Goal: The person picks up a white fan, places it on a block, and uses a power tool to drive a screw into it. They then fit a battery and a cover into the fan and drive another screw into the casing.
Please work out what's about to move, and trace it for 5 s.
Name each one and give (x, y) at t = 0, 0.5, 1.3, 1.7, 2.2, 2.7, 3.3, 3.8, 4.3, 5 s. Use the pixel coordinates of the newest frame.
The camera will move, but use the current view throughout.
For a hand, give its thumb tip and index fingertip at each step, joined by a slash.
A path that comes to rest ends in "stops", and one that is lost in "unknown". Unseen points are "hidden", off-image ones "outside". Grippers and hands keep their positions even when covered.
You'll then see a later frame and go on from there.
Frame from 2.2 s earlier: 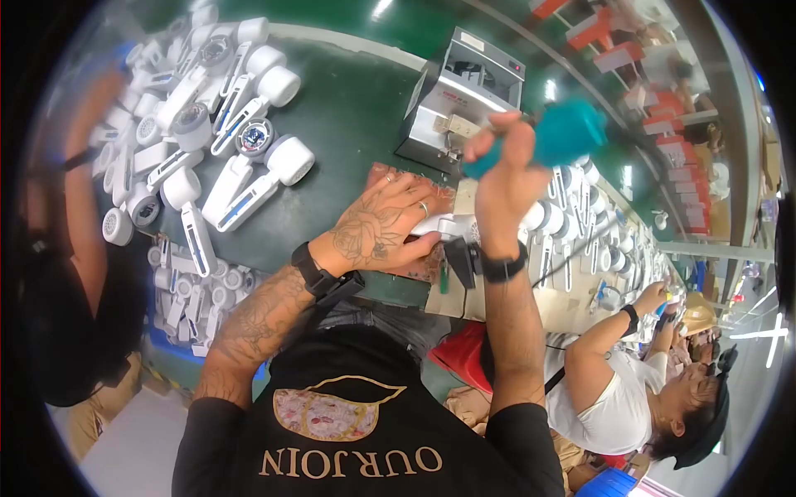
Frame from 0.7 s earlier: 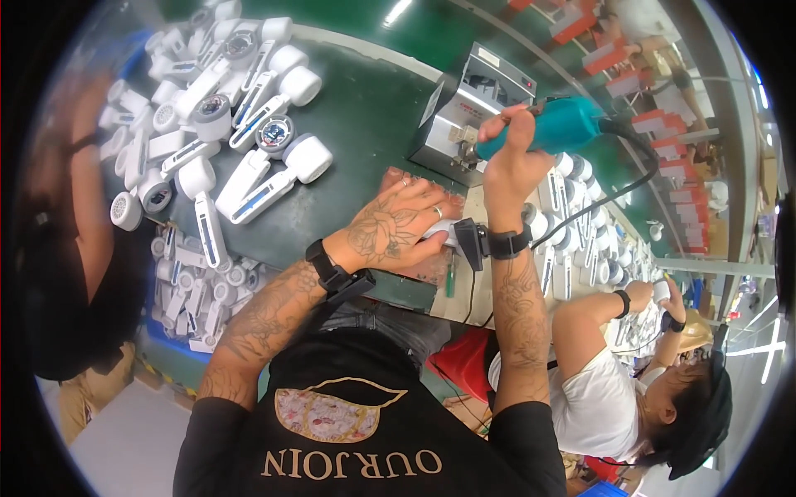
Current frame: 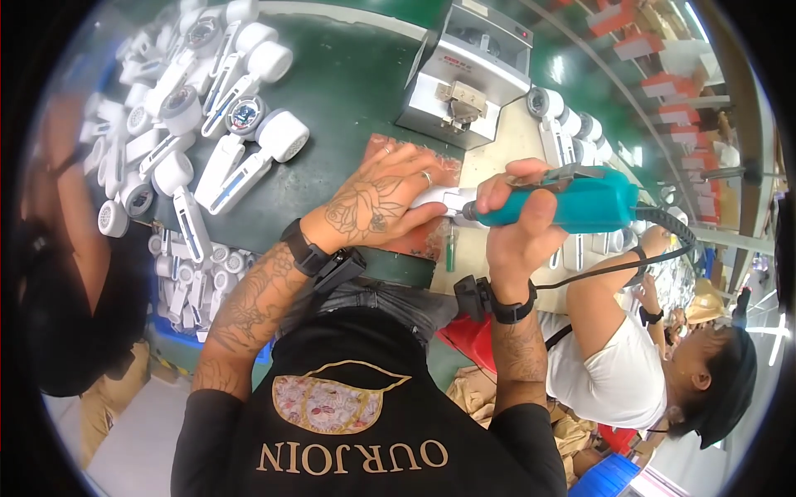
teal electric screwdriver: (562, 204) (547, 200) (562, 324) (559, 353) (556, 267) (593, 264) (569, 216) (567, 210) (564, 183) (567, 77)
white handheld fan: hidden hidden (542, 210) (547, 213) (519, 223) (466, 215) (445, 212) (443, 212) (441, 200) (438, 197)
left hand: (438, 207)/(448, 181) (431, 206)/(446, 174) (126, 84)/(107, 78) (540, 235)/(525, 211) (483, 224)/(492, 201) (441, 223)/(443, 200) (445, 224)/(445, 198) (441, 225)/(435, 195) (434, 220)/(437, 187) (442, 214)/(452, 171)
right hand: (548, 200)/(513, 167) (516, 195)/(499, 184) (550, 351)/(521, 278) (532, 372)/(517, 305) (532, 257)/(529, 233) (589, 276)/(547, 202) (561, 225)/(517, 167) (552, 213)/(512, 156) (549, 181)/(505, 149) (540, 54)/(516, 55)

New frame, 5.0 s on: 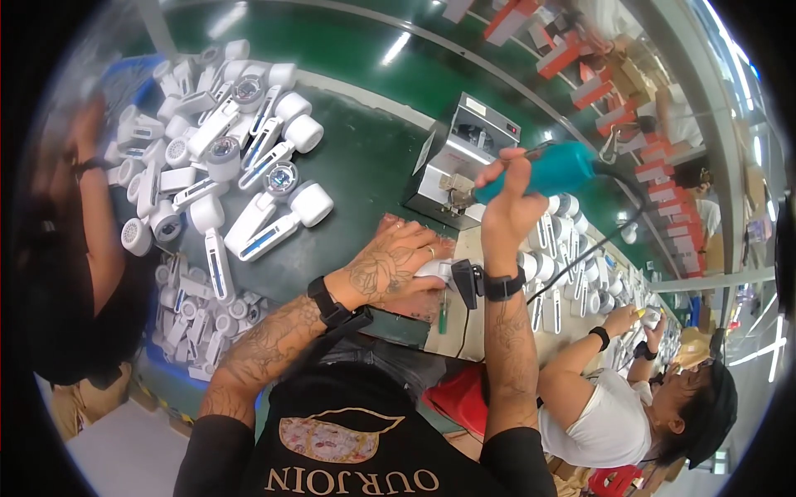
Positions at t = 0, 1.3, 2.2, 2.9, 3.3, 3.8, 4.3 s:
teal electric screwdriver: (542, 173) (540, 241) (540, 218) (546, 241) (539, 270) (529, 253) (556, 349)
left hand: (438, 285)/(448, 248) (438, 282)/(443, 249) (438, 281)/(439, 247) (434, 274)/(442, 247) (434, 279)/(445, 252) (436, 275)/(448, 250) (402, 279)/(423, 261)
right hand: (522, 156)/(504, 155) (516, 231)/(496, 216) (518, 201)/(499, 197) (530, 229)/(507, 214) (518, 266)/(498, 244) (497, 243)/(484, 247) (570, 363)/(542, 317)

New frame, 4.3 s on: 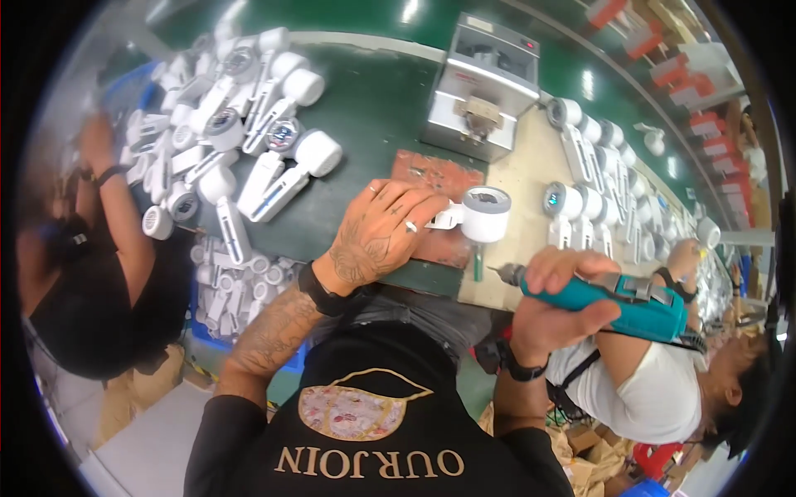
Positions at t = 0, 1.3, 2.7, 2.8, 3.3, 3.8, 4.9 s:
teal electric screwdriver: (603, 302) (588, 355) (573, 140) (575, 161) (561, 161) (570, 106) (566, 194)
white handheld fan: (561, 219) (564, 223) (464, 205) stops
left hand: (424, 223)/(443, 200) (563, 246)/(547, 227) (465, 224)/(471, 188) (465, 224)/(471, 188) (466, 225)/(467, 186) (466, 224)/(464, 188) (462, 214)/(471, 189)
right hand: (620, 321)/(586, 259) (556, 367)/(543, 321) (551, 121)/(521, 120) (561, 151)/(528, 134) (534, 151)/(513, 158) (551, 86)/(523, 87) (542, 191)/(519, 183)

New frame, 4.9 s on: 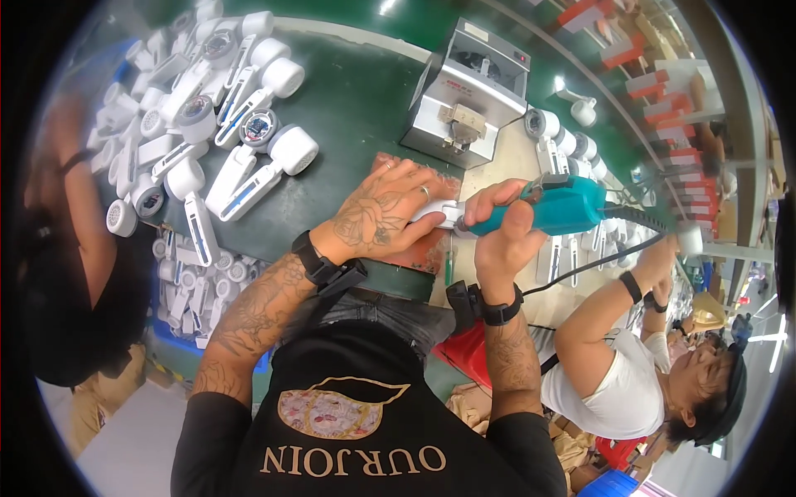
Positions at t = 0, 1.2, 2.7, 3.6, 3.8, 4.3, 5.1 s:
teal electric screwdriver: (547, 209) (557, 323) (573, 243) (557, 226) (557, 229) (557, 224) (584, 185)
white handheld fan: (545, 228) (545, 228) (448, 226) (444, 229) (443, 227) (442, 229) (450, 226)
left hand: (437, 218)/(447, 193) (178, 76)/(167, 62) (440, 238)/(442, 212) (440, 241)/(437, 211) (442, 240)/(438, 210) (443, 241)/(431, 218) (442, 237)/(442, 214)
right hand: (527, 206)/(500, 193) (553, 349)/(519, 293) (573, 262)/(528, 198) (541, 234)/(505, 182) (540, 237)/(505, 183) (546, 235)/(506, 182) (601, 190)/(544, 152)

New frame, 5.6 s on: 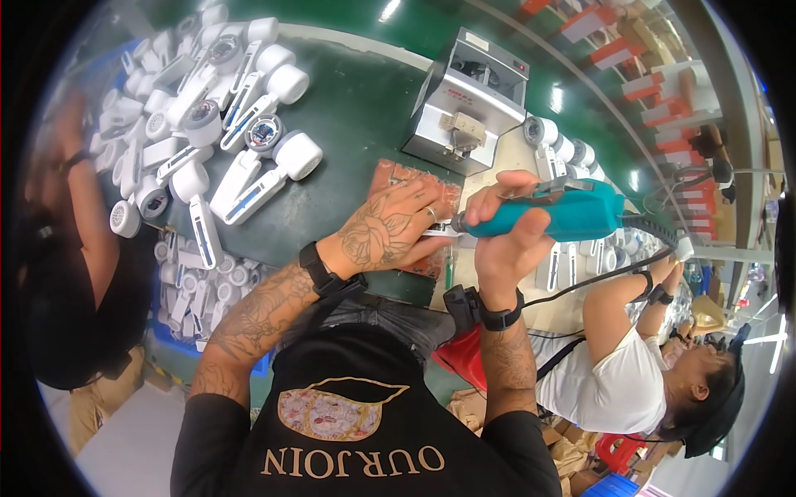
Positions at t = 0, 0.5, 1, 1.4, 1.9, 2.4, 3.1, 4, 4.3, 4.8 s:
teal electric screwdriver: (553, 212) (553, 217) (554, 219) (583, 209) (542, 107) (556, 179) (541, 177) (556, 206) (546, 214) (551, 215)
white handheld fan: (442, 231) (442, 232) (441, 232) (446, 224) (438, 217) (446, 218) (446, 217) (444, 214) (443, 217) (448, 225)
left hand: (440, 240)/(445, 205) (439, 244)/(437, 215) (440, 244)/(442, 217) (442, 236)/(440, 209) (442, 232)/(441, 200) (442, 232)/(438, 196) (443, 230)/(443, 193) (438, 224)/(436, 195) (437, 225)/(435, 200) (438, 242)/(450, 211)
right hand: (548, 224)/(501, 176) (536, 224)/(497, 178) (545, 231)/(500, 181) (587, 216)/(532, 151) (525, 90)/(500, 93) (543, 171)/(509, 155) (519, 166)/(496, 166) (543, 193)/(515, 172) (529, 210)/(505, 190) (545, 213)/(518, 202)

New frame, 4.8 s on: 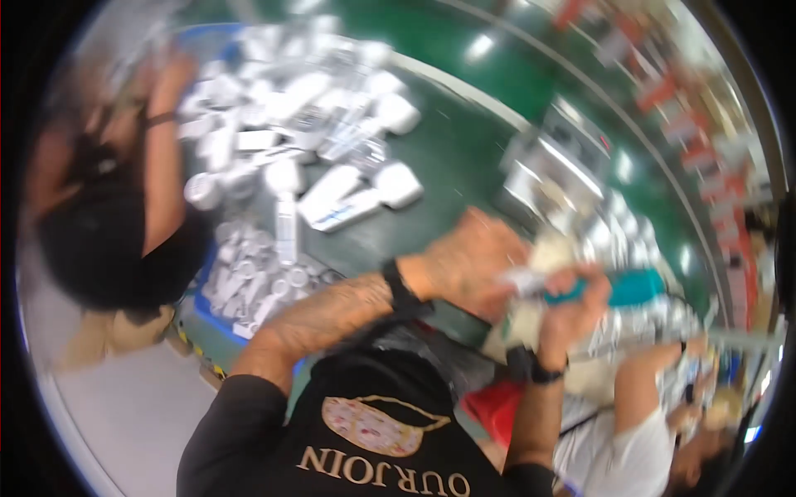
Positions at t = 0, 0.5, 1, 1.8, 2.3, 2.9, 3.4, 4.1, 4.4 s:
teal electric screwdriver: (609, 288) (609, 373) (590, 402) (593, 336) (647, 305) (616, 189) (617, 264) (614, 248) (625, 195)
white handheld fan: (519, 281) (279, 77) hidden hidden hidden hidden hidden hidden hidden
white handheld fan: hidden (595, 264) (606, 263) (547, 290) (525, 278) (514, 274) (520, 275) (524, 273) (516, 273)
left hand: (506, 294)/(523, 269) (281, 94)/(277, 81) (589, 287)/(588, 263) (518, 297)/(533, 278) (514, 277)/(522, 258) (514, 290)/(527, 256) (513, 288)/(519, 252) (515, 286)/(523, 251) (512, 281)/(521, 253)
right hand: (605, 286)/(583, 272) (622, 388)/(600, 348) (570, 413)/(562, 365) (573, 322)/(569, 306) (651, 309)/(620, 262) (598, 174)/(582, 174) (599, 249)/(584, 232) (597, 230)/(580, 227) (607, 175)/(589, 173)

